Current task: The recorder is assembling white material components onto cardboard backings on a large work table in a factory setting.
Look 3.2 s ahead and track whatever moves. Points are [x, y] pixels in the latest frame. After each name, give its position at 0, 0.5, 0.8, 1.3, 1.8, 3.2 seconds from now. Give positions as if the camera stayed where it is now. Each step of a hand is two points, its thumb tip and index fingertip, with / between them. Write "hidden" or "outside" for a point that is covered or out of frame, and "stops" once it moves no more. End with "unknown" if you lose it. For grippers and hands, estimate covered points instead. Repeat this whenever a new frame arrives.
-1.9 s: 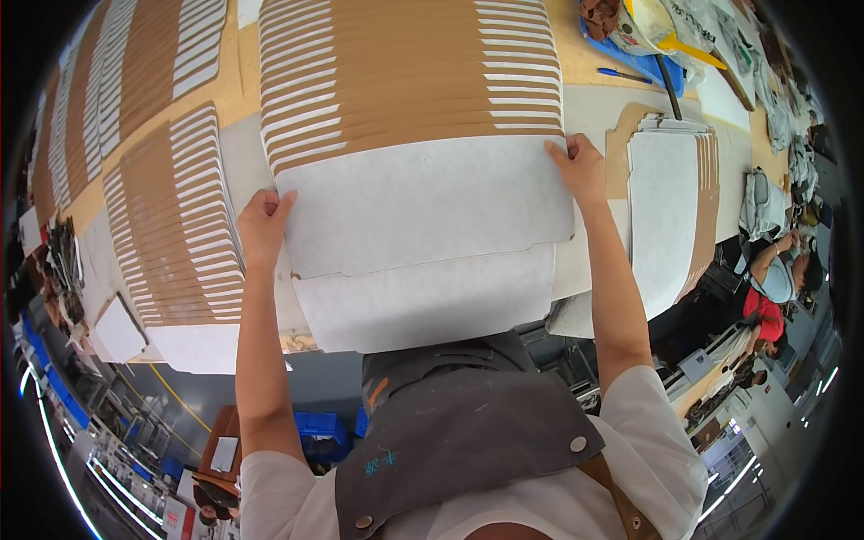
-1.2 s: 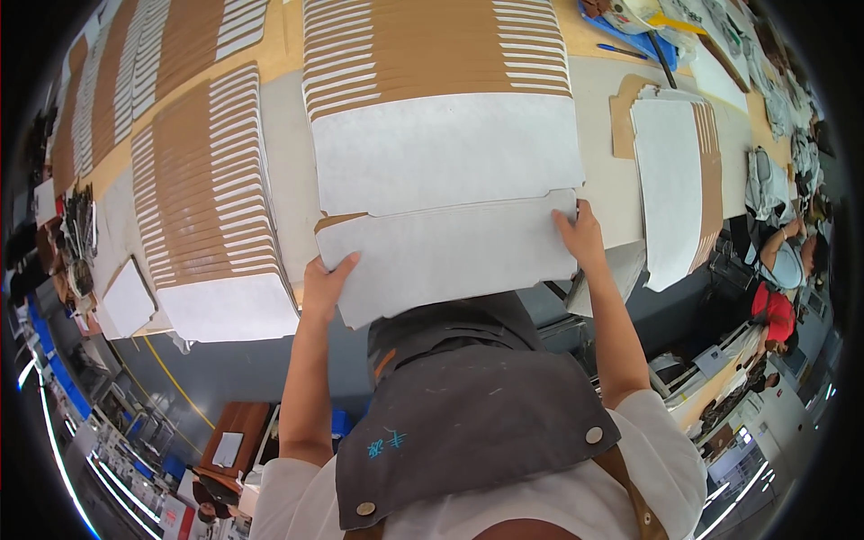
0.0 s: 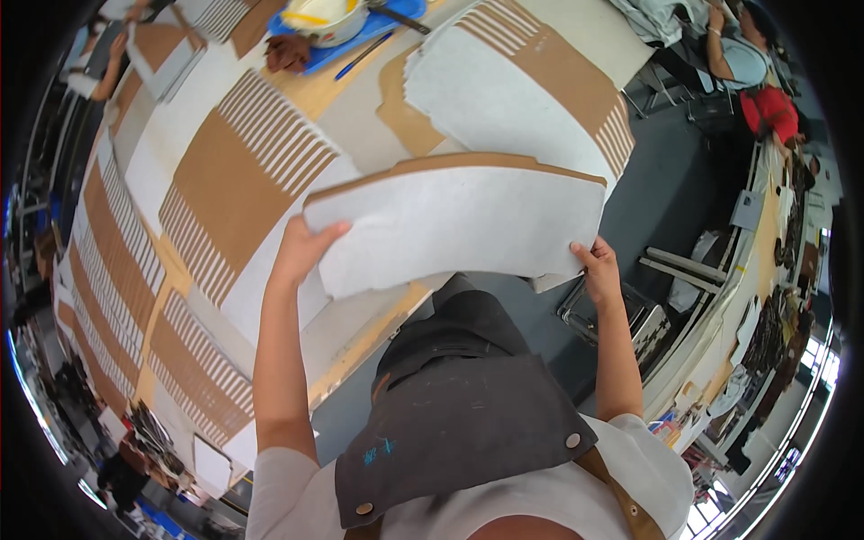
stack of white panels with brown edges: [459, 223] [495, 177] [487, 185] [483, 177] [493, 137] [493, 137]
left hand: [348, 222]/[333, 203] [429, 121]/[430, 88] [453, 133]/[454, 116] [453, 118]/[451, 113] [445, 136]/[438, 133] [443, 128]/[446, 114]
right hand: [572, 243]/[569, 232] [576, 223]/[575, 218] [574, 233]/[578, 227] [529, 174]/[536, 144] [550, 174]/[557, 174] [543, 173]/[546, 155]

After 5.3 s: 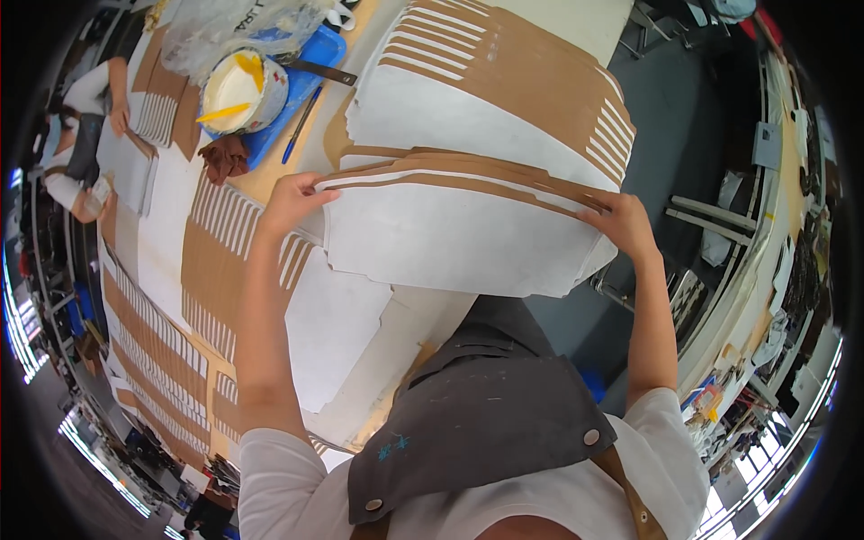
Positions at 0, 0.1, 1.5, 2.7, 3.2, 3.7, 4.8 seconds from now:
fanned bunch of white and brown panels: [466, 229] [455, 232] [373, 365] [377, 363] [371, 366] [368, 367] [382, 356]
left hand: [339, 200]/[334, 186] [341, 200]/[337, 194] [344, 370]/[334, 371] [324, 389]/[327, 392] [322, 376]/[310, 376] [323, 367]/[318, 368] [332, 388]/[333, 385]
right hand: [582, 214]/[589, 203] [588, 224]/[596, 221] [374, 309]/[364, 302] [378, 281]/[386, 269] [377, 280]/[385, 271] [368, 297]/[346, 293] [404, 251]/[412, 244]

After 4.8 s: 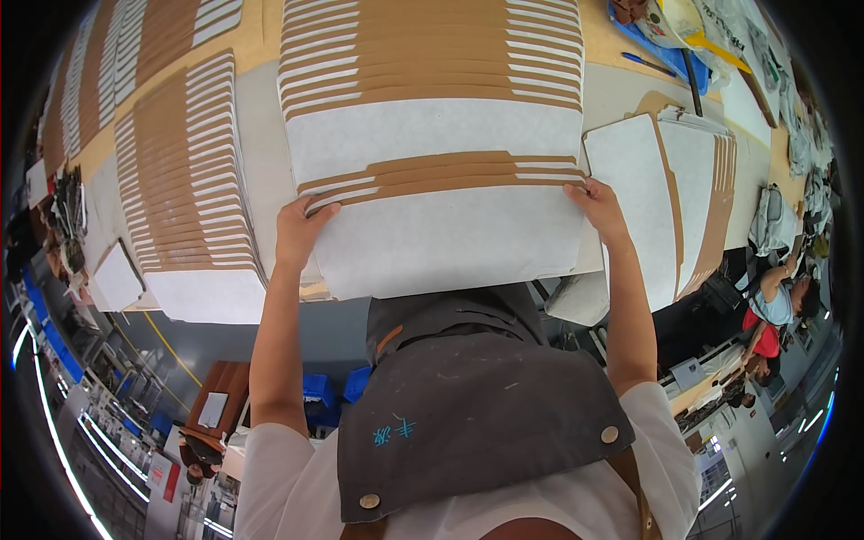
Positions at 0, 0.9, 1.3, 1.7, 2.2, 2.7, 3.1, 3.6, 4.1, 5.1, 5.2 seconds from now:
fanned bunch of white and brown panels: [443, 229] [440, 228] [435, 230] [439, 229] [445, 229] [442, 228] [441, 233] [438, 233] [434, 187] stops
left hand: [337, 206]/[330, 202] [326, 208]/[314, 210] [317, 209]/[302, 230] [322, 211]/[298, 225] [322, 209]/[307, 222] [334, 196]/[322, 168] [329, 222]/[326, 216] [318, 223]/[319, 225] [309, 158]/[298, 177] stops
right hand: [566, 186]/[563, 186] [561, 189]/[568, 195] [558, 192]/[570, 201] [561, 192]/[577, 202] [562, 190]/[581, 202] [546, 178]/[548, 148] [539, 181]/[531, 160] [568, 190]/[577, 205] [571, 146]/[577, 165] stops

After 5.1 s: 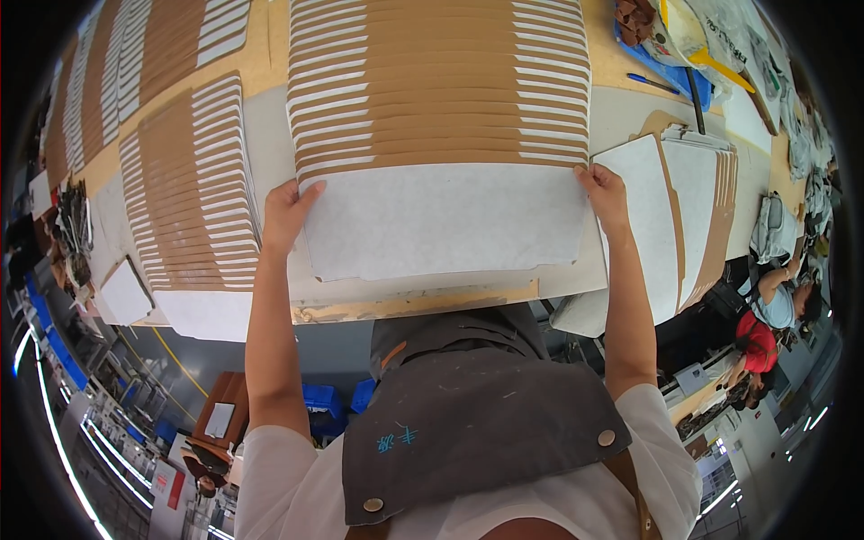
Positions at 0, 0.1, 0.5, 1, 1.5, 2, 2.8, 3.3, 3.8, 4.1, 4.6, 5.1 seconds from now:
stack of white panels with brown edges: [644, 219] [644, 219] [644, 219] [644, 219] [644, 219] [644, 219] [644, 219] [639, 233] [631, 243] [630, 243] [647, 254] [617, 254]
left hand: [320, 184]/[308, 204] [321, 184]/[309, 204] [320, 186]/[311, 200] [321, 186]/[303, 204] [323, 187]/[301, 198] [412, 165]/[390, 121] [435, 197]/[428, 158] [614, 181]/[632, 172] [636, 179]/[641, 172] [645, 183]/[647, 178] [666, 214]/[666, 200] [646, 208]/[643, 195]
right hand: [575, 169]/[581, 183] [576, 168]/[581, 183] [576, 169]/[580, 181] [572, 168]/[578, 176] [522, 164]/[526, 138] [464, 163]/[475, 121] [473, 184]/[481, 146] [643, 251]/[667, 239] [650, 243]/[666, 233] [653, 241]/[666, 235] [666, 288]/[665, 288] [658, 298]/[661, 299]

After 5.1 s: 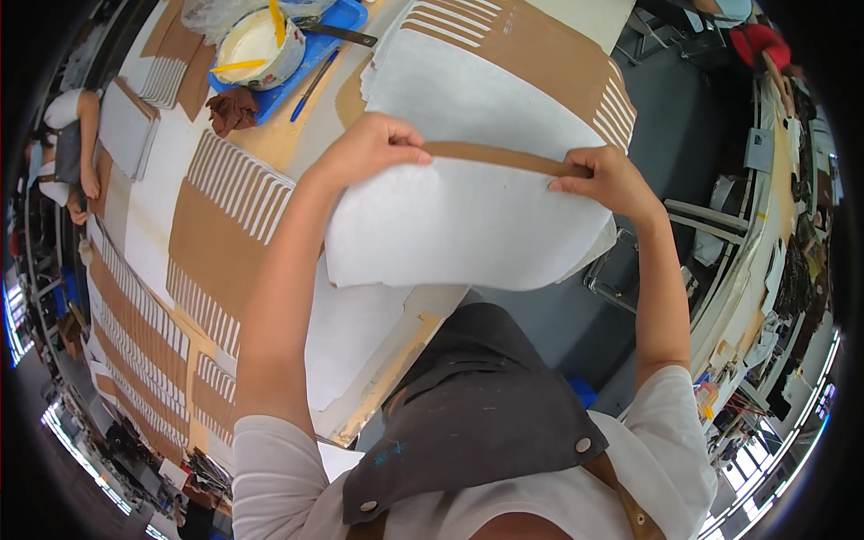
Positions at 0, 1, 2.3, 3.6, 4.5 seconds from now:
stack of white panels with brown edges: [466, 216] [478, 145] stops
fanned bunch of white and brown panels: hidden [471, 187] [388, 329] [395, 336] [396, 330]
left hand: [423, 162]/[411, 157] [414, 150]/[412, 140] [329, 355]/[319, 356] [316, 366]/[321, 383] [319, 366]/[322, 385]
right hand: [557, 192]/[571, 182] [528, 157]/[526, 135] [416, 250]/[413, 241] [460, 225]/[466, 224] [458, 218]/[469, 212]

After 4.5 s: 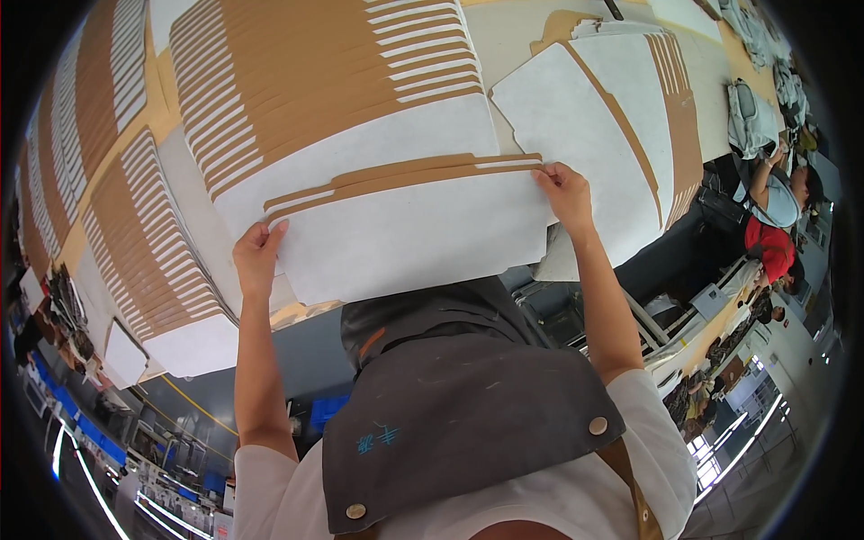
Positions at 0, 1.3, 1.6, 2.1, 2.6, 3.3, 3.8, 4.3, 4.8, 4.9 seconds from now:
fanned bunch of white and brown panels: [412, 229] [409, 229] [409, 229] [407, 227] [408, 235] [375, 205] [363, 207] stops
left hand: [283, 222]/[271, 247] [284, 219]/[271, 244] [281, 218]/[271, 242] [285, 216]/[270, 218] [294, 231]/[291, 226] [247, 226]/[248, 242] [238, 219]/[241, 231] [243, 218]/[245, 230] [237, 219]/[240, 235] [237, 219]/[239, 236]
right hand: [535, 172]/[542, 175] [536, 172]/[544, 174] [531, 171]/[540, 172] [536, 172]/[543, 159] [525, 172]/[520, 145] [516, 118]/[524, 127] [488, 120]/[500, 129] stops

